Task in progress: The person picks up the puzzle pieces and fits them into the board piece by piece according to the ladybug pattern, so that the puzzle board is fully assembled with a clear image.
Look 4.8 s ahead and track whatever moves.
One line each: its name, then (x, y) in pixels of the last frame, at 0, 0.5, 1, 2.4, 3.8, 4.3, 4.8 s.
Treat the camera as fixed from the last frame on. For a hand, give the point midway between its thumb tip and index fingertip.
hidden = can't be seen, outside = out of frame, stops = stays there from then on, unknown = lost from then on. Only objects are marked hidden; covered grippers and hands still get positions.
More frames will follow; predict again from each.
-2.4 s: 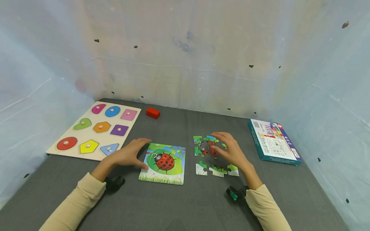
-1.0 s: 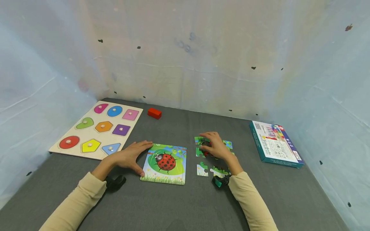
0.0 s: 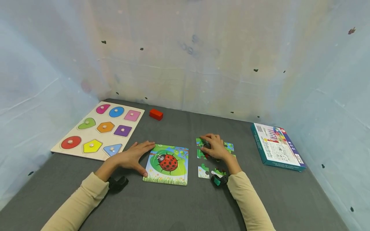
green corner jigsaw piece: (201, 142) (200, 142) (187, 140) (157, 151) stops
right hand: (199, 143) (198, 143) (185, 142) (155, 154) (159, 151) (198, 137) (213, 140)

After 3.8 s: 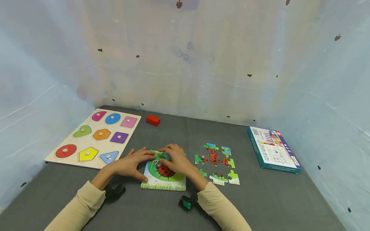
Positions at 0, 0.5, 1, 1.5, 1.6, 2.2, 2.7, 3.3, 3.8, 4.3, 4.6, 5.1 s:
blue and green edge jigsaw piece: (211, 147) (211, 147) (211, 147) (210, 147) (210, 147) (209, 146) (189, 147) (174, 158) (168, 158) stops
left hand: (149, 169) (149, 170) (148, 173) (149, 171) (150, 171) (152, 170) (152, 170) (152, 170) (153, 169) (156, 171) (157, 172) (159, 174)
right hand: (157, 156) (196, 141) (210, 144) (211, 149) (211, 149) (209, 148) (190, 149) (168, 161) (165, 161) stops

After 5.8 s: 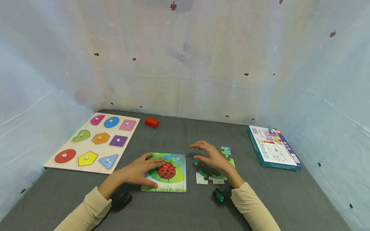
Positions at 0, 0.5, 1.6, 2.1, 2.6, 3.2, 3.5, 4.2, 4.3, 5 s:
blue leafy corner jigsaw piece: (225, 151) (225, 151) (225, 151) (225, 150) (208, 149) (183, 158) (179, 161) stops
right hand: (190, 153) (217, 148) (225, 151) (224, 150) (207, 150) (184, 157) (178, 162) stops

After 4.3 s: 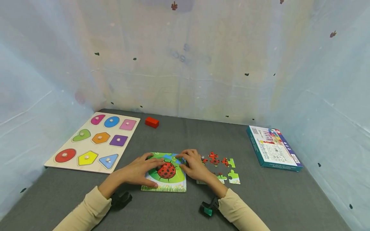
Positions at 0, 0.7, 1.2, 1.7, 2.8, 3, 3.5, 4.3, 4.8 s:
green ladybug-head jigsaw piece: (204, 160) (204, 160) (204, 160) (204, 160) (204, 160) (204, 160) (204, 160) (199, 159) (194, 158)
right hand: (175, 163) (175, 162) (173, 168) (175, 175) (176, 171) (177, 168) (193, 159) (199, 162) (193, 161)

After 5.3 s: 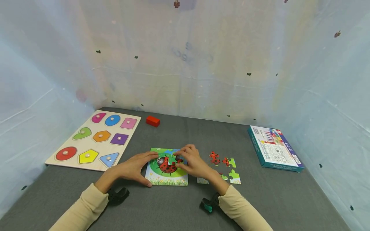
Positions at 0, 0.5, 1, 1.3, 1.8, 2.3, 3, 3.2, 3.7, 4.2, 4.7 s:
green ladybug-head jigsaw piece: (174, 160) (156, 165) stops
right hand: (173, 162) (158, 167) (155, 167) (155, 168) (158, 170) (160, 172) (160, 171) (160, 170) (160, 169) (188, 156) (213, 158)

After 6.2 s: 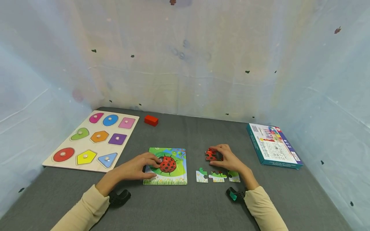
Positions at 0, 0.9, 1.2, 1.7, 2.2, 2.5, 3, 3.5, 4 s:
red black-spotted jigsaw piece: (211, 155) (175, 161) (169, 164) stops
right hand: (208, 157) (173, 162) (167, 166) (164, 167) (163, 167) (162, 167) (162, 167) (166, 166) (168, 171)

